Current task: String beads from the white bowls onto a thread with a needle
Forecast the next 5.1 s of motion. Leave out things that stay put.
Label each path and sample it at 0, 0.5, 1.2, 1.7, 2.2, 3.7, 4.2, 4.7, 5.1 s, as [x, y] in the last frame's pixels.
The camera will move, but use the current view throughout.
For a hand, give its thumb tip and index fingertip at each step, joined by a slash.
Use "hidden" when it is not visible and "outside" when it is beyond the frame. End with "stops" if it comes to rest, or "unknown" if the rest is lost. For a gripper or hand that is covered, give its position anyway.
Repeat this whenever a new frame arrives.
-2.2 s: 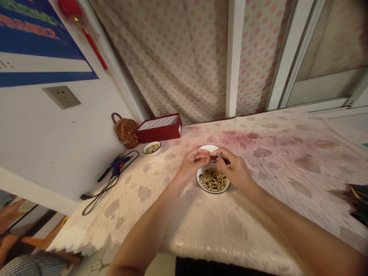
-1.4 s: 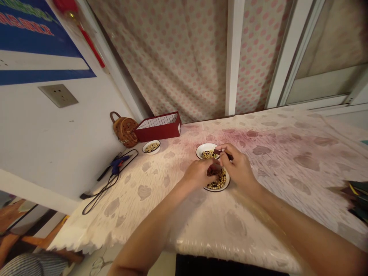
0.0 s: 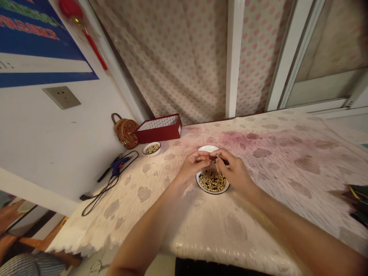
left hand: [213, 163]/[210, 156] [210, 159]/[206, 153] [208, 179]/[211, 174] [212, 171]/[215, 165] [213, 164]/[210, 155] [213, 178]/[221, 174] [214, 165]/[213, 156] [211, 159]/[208, 152] [212, 159]/[208, 152]
right hand: [217, 159]/[212, 158] [219, 157]/[214, 156] [222, 156]/[217, 153] [221, 156]/[216, 154] [217, 159]/[212, 157] [224, 155]/[218, 152] [220, 157]/[215, 155] [216, 159]/[212, 157] [215, 160]/[211, 157]

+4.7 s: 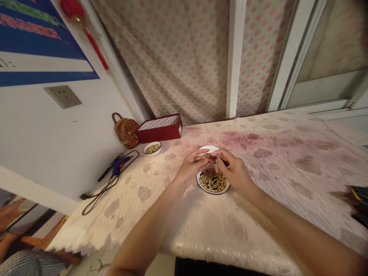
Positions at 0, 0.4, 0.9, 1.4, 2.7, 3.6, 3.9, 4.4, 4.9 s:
dark red-handled needle tool: [219, 159] [219, 160] [224, 156] [225, 155] [219, 161] [225, 155] stops
left hand: [211, 159]/[209, 152] [212, 160]/[209, 152] [208, 154]/[209, 148] [214, 184]/[214, 173] [212, 165]/[211, 156] [201, 181]/[205, 175] [208, 180]/[212, 177] [219, 177]/[224, 174] [224, 182]/[226, 179]
right hand: [217, 159]/[212, 157] [216, 161]/[212, 157] [224, 156]/[220, 153] [225, 156]/[221, 152] [217, 161]/[212, 159] [225, 154]/[221, 152] stops

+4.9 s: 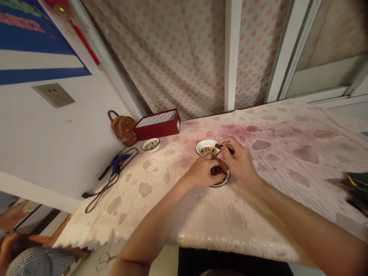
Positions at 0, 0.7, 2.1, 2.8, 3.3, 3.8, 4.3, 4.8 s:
dark red-handled needle tool: [224, 149] [223, 149] [219, 152] [218, 154] [224, 148] stops
left hand: [223, 175]/[225, 171] [213, 176]/[212, 171] [215, 160]/[214, 160] [215, 158]/[209, 158] [207, 151]/[208, 147] [213, 172]/[214, 170] [210, 161]/[213, 160] [210, 157]/[209, 152]
right hand: [224, 148]/[219, 146] [224, 148]/[219, 146] [218, 152]/[214, 150] [216, 153]/[211, 152] [224, 148]/[219, 147] stops

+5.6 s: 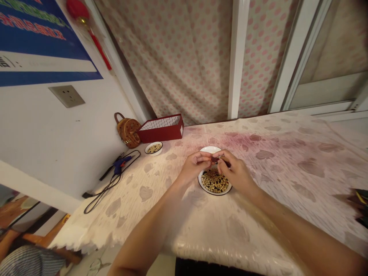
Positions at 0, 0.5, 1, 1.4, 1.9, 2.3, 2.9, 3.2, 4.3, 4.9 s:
dark red-handled needle tool: [221, 161] [222, 160] [223, 159] [223, 159] [225, 157] [224, 157] [221, 161] [221, 161] [228, 156] [223, 160]
left hand: [215, 163]/[212, 157] [210, 156]/[210, 152] [209, 155]/[214, 150] [209, 159]/[214, 155] [214, 180]/[217, 180] [213, 173]/[218, 171] [217, 164]/[213, 156] [216, 163]/[212, 155] [215, 179]/[220, 179] [213, 166]/[211, 164]
right hand: [219, 161]/[215, 158] [220, 160]/[216, 157] [221, 159]/[216, 156] [222, 158]/[217, 156] [225, 156]/[221, 154] [225, 157]/[220, 154] [220, 160]/[215, 159] [221, 160]/[216, 159] [228, 155]/[223, 154] [221, 160]/[217, 158]

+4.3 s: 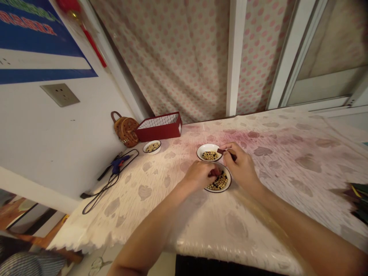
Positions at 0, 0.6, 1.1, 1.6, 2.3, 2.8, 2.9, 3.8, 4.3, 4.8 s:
dark red-handled needle tool: [226, 153] [221, 157] [220, 159] [225, 154] [225, 154] [220, 158] [220, 158] [225, 154] [226, 154] [221, 157]
left hand: [214, 176]/[219, 177] [212, 164]/[210, 162] [212, 163]/[210, 162] [207, 157]/[210, 154] [210, 173]/[213, 173] [213, 163]/[209, 154] [214, 162]/[209, 154] [211, 163]/[214, 159] [214, 175]/[219, 176] [215, 162]/[212, 155]
right hand: [226, 152]/[221, 151] [220, 157]/[215, 155] [218, 159]/[213, 157] [225, 153]/[220, 151] [225, 153]/[220, 151] [219, 158]/[214, 156] [218, 158]/[214, 156] [226, 153]/[221, 151] [226, 153]/[221, 151] [220, 156]/[216, 155]

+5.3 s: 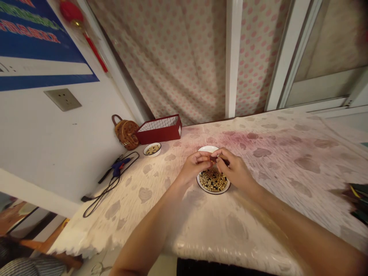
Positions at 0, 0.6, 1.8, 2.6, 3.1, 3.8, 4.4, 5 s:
dark red-handled needle tool: [219, 160] [224, 156] [220, 160] [223, 157] [225, 155] [222, 158] [220, 159] [224, 155]
left hand: [215, 165]/[212, 157] [207, 157]/[209, 152] [214, 164]/[211, 156] [209, 156]/[206, 150] [219, 180]/[221, 173] [214, 164]/[212, 159] [213, 161]/[209, 154] [211, 166]/[213, 161]
right hand: [218, 160]/[213, 157] [224, 155]/[219, 153] [219, 159]/[215, 158] [222, 156]/[217, 155] [225, 155]/[220, 153] [221, 157]/[216, 156] [220, 158]/[215, 157] [223, 155]/[219, 153]

